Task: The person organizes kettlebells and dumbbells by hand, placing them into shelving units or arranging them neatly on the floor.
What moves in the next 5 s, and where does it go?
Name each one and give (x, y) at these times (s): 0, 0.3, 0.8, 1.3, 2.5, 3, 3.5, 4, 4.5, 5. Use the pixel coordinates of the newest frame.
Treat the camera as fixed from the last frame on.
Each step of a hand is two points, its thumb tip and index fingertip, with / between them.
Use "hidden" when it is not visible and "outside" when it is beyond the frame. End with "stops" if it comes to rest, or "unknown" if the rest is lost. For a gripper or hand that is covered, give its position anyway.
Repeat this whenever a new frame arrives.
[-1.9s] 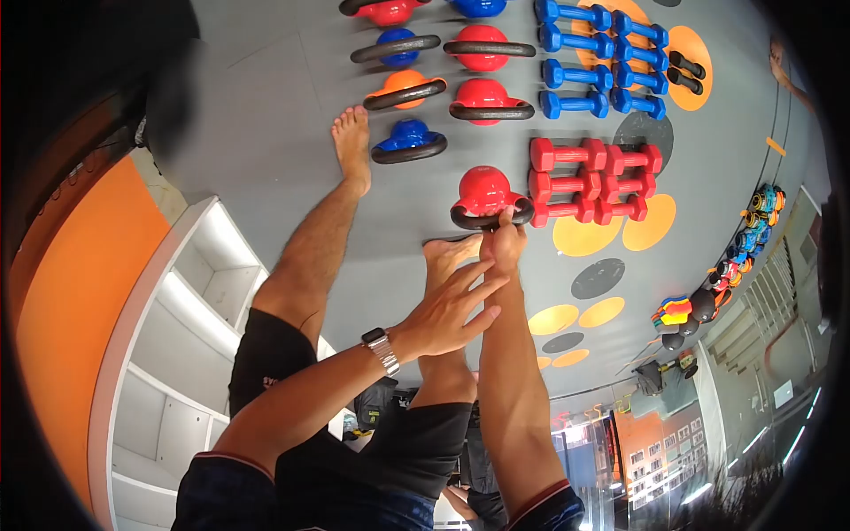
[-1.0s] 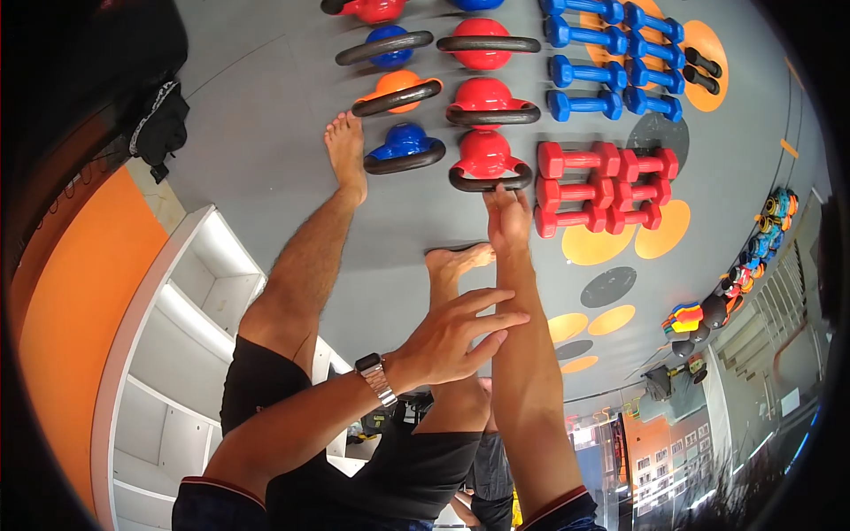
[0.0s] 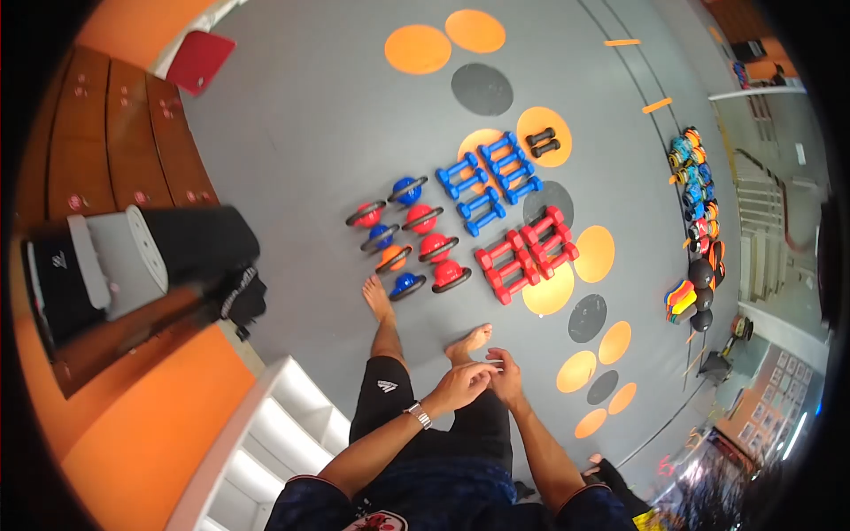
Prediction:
left hand: (486, 380)/(493, 371) (455, 383)/(463, 372) (473, 416)/(471, 412) (497, 495)/(498, 489) outside outside outside outside outside outside
right hand: (489, 366)/(490, 350) (492, 388)/(503, 372) (500, 457)/(525, 450) (452, 503)/(466, 502) (400, 525)/(400, 523) outside/(385, 529) outside outside outside outside

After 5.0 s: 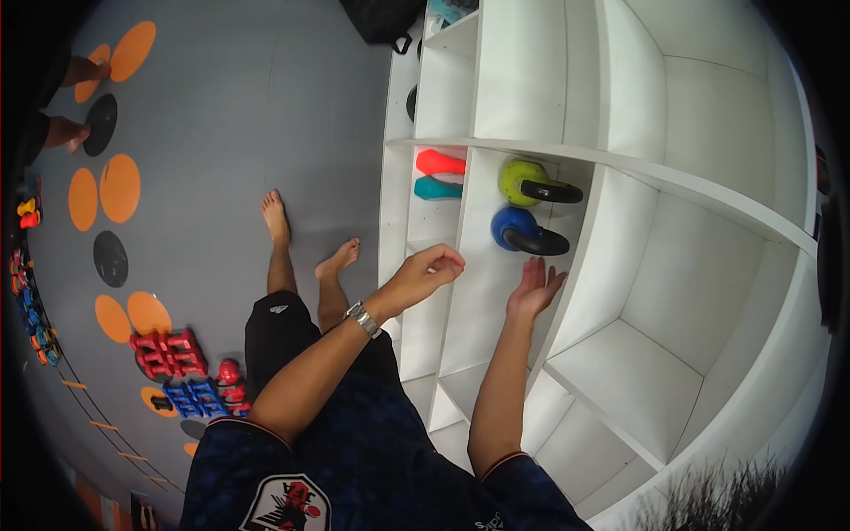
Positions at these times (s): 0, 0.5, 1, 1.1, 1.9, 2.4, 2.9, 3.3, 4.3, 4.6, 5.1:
dark blue kettlebell: (521, 231) (519, 232) (514, 233) (513, 234) (490, 245) (384, 282) (253, 313) (197, 358) (225, 427) (244, 428) (228, 388)
left hand: (458, 271)/(462, 267) (491, 266)/(491, 246) (499, 271)/(507, 251) (495, 271)/(502, 259) (461, 278)/(477, 270) (378, 317)/(383, 314) (262, 343)/(259, 342) (215, 384)/(213, 382) (228, 443)/(222, 438) (249, 449)/(243, 445) (234, 398)/(230, 397)
right hand: (565, 274)/(551, 265) (563, 251)/(551, 242) (529, 263)/(530, 253) (528, 266)/(529, 255) (504, 261)/(508, 267) (405, 281)/(413, 289) (242, 311)/(248, 320) (179, 374)/(182, 377) (214, 439)/(217, 442) (235, 436)/(237, 435) (225, 399)/(224, 395)

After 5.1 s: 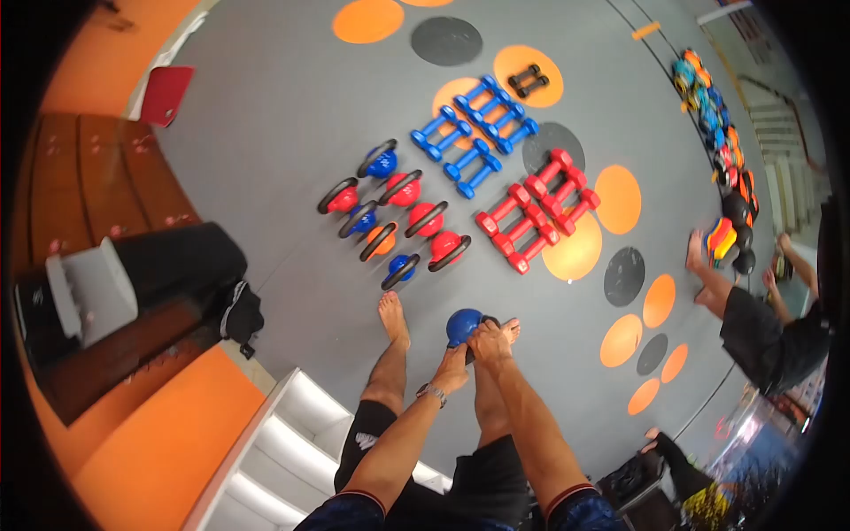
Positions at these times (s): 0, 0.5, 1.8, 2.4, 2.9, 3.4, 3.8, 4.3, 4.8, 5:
dark blue kettlebell: (466, 328) (477, 280) stops
left hand: (463, 365)/(467, 348) (476, 308)/(476, 293) (485, 405)/(496, 348) (526, 508)/(573, 473) outside outside outside outside outside outside
right hand: (475, 346)/(477, 345) (483, 290)/(485, 291) (542, 418)/(578, 382) outside outside outside outside outside outside outside

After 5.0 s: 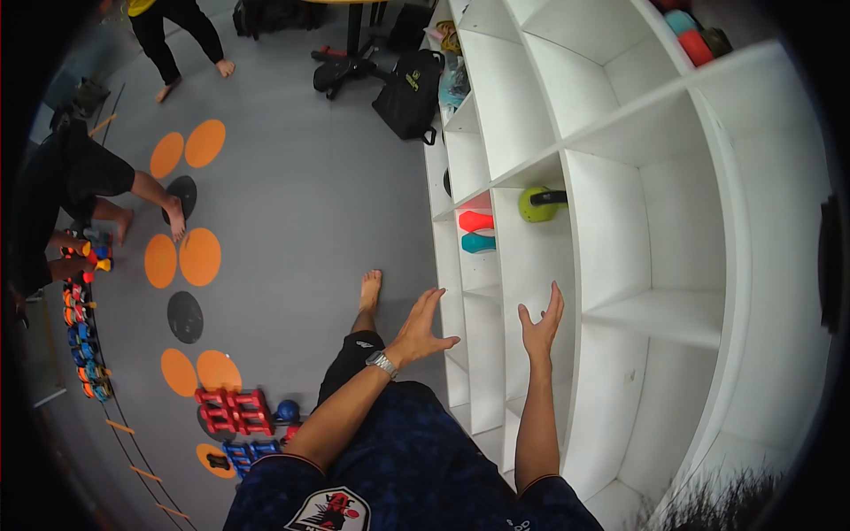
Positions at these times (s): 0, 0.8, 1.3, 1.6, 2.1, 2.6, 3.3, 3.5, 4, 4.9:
lime green kettlebell: (539, 203) (539, 203) (527, 192) (524, 199) (512, 201) (514, 205) (499, 205) (458, 218) (335, 312) (257, 453)
left hand: (455, 341)/(441, 289) (449, 278)/(441, 244) (525, 218)/(529, 184) (513, 219)/(516, 216) (492, 238)/(494, 235) (486, 238)/(493, 236) (486, 230)/(487, 228) (450, 245)/(450, 243) (346, 346)/(346, 338) (265, 446)/(269, 449)
right hand: (523, 308)/(555, 282) (561, 209)/(580, 191) (556, 214)/(564, 202) (540, 218)/(541, 207) (510, 218)/(508, 213) (502, 228)/(504, 224) (510, 228)/(504, 223) (476, 240)/(468, 235) (359, 330)/(351, 330) (239, 452)/(233, 453)

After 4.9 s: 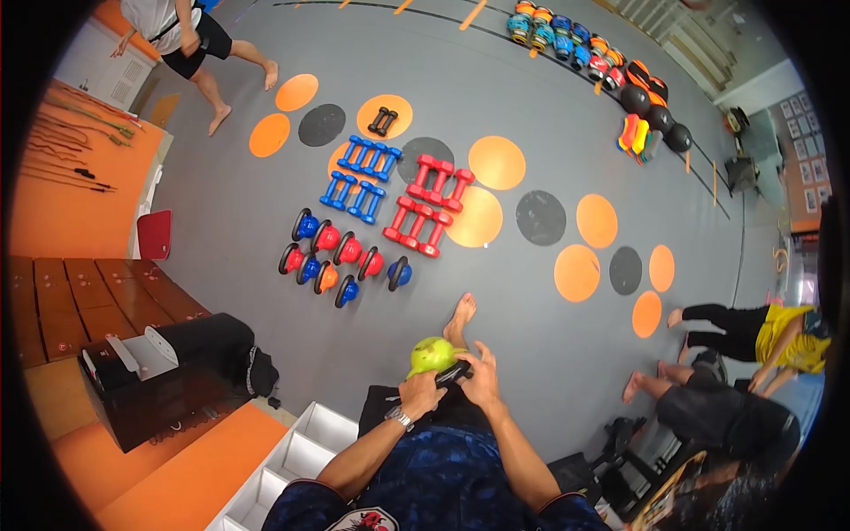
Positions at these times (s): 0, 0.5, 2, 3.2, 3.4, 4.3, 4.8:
lime green kettlebell: (436, 360) (422, 300) (423, 281) stops
left hand: (445, 390)/(435, 381) (435, 327)/(429, 311) (414, 295)/(396, 284) (409, 303)/(377, 257) (442, 299)/(405, 253) (551, 225)/(512, 182) (551, 144)/(504, 114)
right hand: (461, 371)/(461, 355) (429, 310)/(427, 302) (451, 294)/(446, 283) (482, 308)/(502, 269) (511, 319)/(531, 279) (604, 244)/(614, 208) (598, 151)/(602, 125)

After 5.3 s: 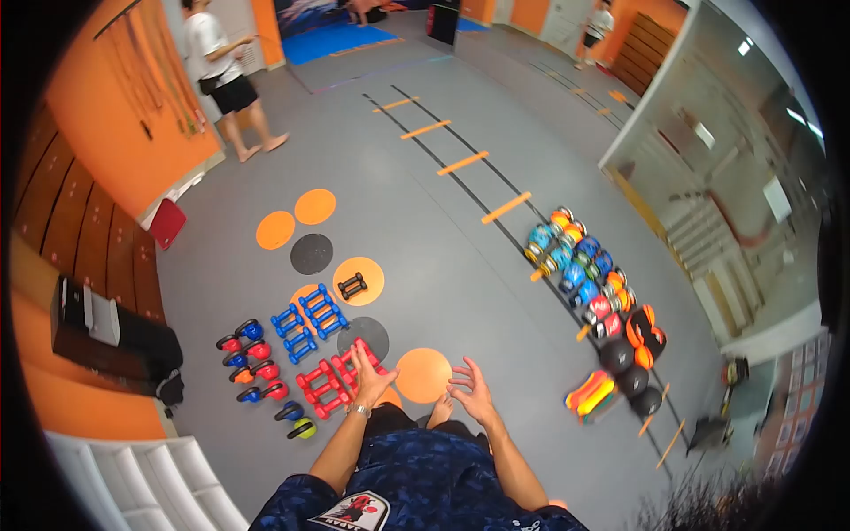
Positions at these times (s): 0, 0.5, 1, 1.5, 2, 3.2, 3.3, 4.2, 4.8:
small black dumbbell: (355, 289) (355, 289) (355, 289) (355, 289) (355, 289) (352, 292) (353, 289) (343, 210) (357, 198)
left hand: (399, 372)/(356, 340) (388, 309)/(340, 298) (350, 247)/(308, 248) (323, 229)/(290, 249) (338, 260)/(316, 279) (356, 287)/(352, 296) (356, 283)/(354, 292) (339, 222)/(339, 244) (356, 225)/(359, 242)
right hand: (450, 388)/(465, 358) (412, 306)/(412, 278) (363, 237)/(354, 216) (328, 212)/(307, 202) (337, 240)/(318, 238) (357, 289)/(349, 291) (358, 285)/(350, 287) (352, 192)/(329, 206) (380, 168)/(362, 184)

